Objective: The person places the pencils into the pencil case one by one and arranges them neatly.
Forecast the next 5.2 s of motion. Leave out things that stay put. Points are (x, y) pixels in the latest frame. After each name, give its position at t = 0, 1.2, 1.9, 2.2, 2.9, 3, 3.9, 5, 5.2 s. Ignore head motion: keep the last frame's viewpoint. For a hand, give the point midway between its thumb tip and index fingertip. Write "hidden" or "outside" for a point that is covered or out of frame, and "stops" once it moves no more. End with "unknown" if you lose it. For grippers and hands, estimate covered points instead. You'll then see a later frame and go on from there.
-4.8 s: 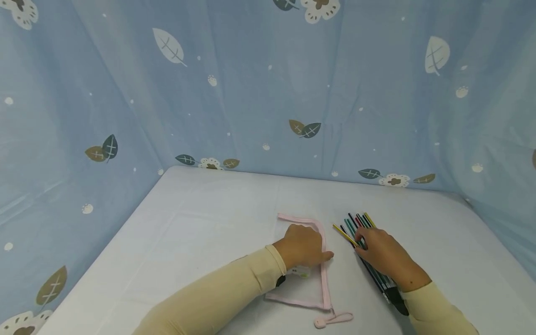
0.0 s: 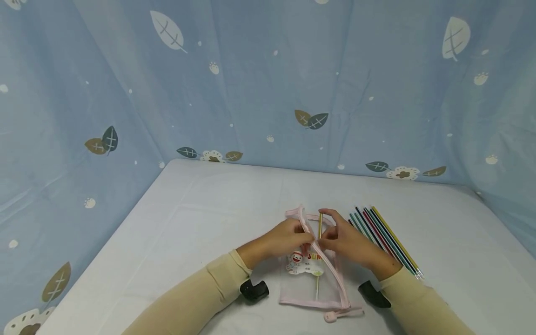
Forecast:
left hand: (312, 245) (301, 231) stops
right hand: (318, 226) (311, 231) (311, 236) (315, 234) (344, 224) (346, 224) (348, 229) (348, 219) (347, 218)

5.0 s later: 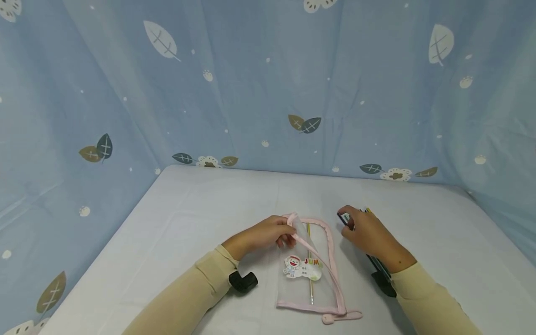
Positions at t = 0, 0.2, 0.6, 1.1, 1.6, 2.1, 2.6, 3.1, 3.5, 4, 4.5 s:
dark blue striped pencil: (359, 245) (358, 244) (356, 237) (351, 233) (348, 231) (338, 231) (331, 239) (328, 247) (325, 253) (322, 262) (318, 263)
right hand: (343, 222) (341, 220) (340, 212) (342, 203) (347, 196) (342, 198) (334, 204) (329, 213) (327, 218) (320, 227) (315, 233)

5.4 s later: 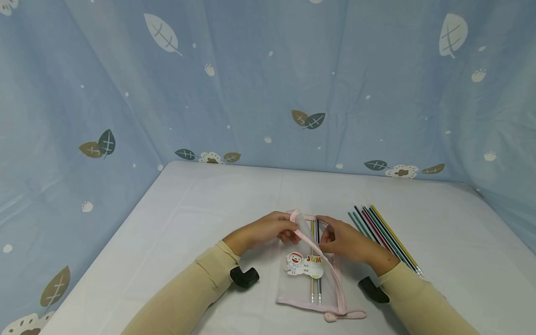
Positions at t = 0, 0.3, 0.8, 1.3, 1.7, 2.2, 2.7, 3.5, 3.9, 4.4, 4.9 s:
right hand: (314, 233) (314, 233) (314, 233) (321, 226) (337, 219) (350, 218) (353, 222) (349, 226) (352, 227) (349, 226) (346, 217)

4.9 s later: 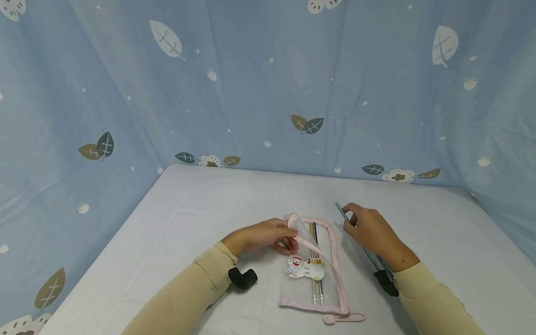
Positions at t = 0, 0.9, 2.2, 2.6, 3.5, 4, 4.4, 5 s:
teal striped pencil: (358, 237) (351, 230) (345, 224) (336, 231) (325, 253) (325, 261) stops
right hand: (344, 219) (348, 201) (351, 193) (341, 201) (323, 222) (318, 230) (318, 232) (315, 242)

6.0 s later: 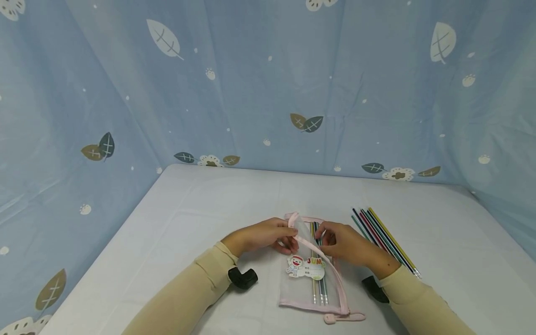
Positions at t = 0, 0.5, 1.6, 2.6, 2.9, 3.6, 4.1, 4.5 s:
teal striped pencil: (374, 246) (374, 246) (374, 246) (371, 248) (370, 249) (364, 239) (361, 231) (360, 228)
right hand: (318, 246) (326, 228) (346, 218) (352, 225) (352, 225) (348, 213) (348, 206) (349, 201)

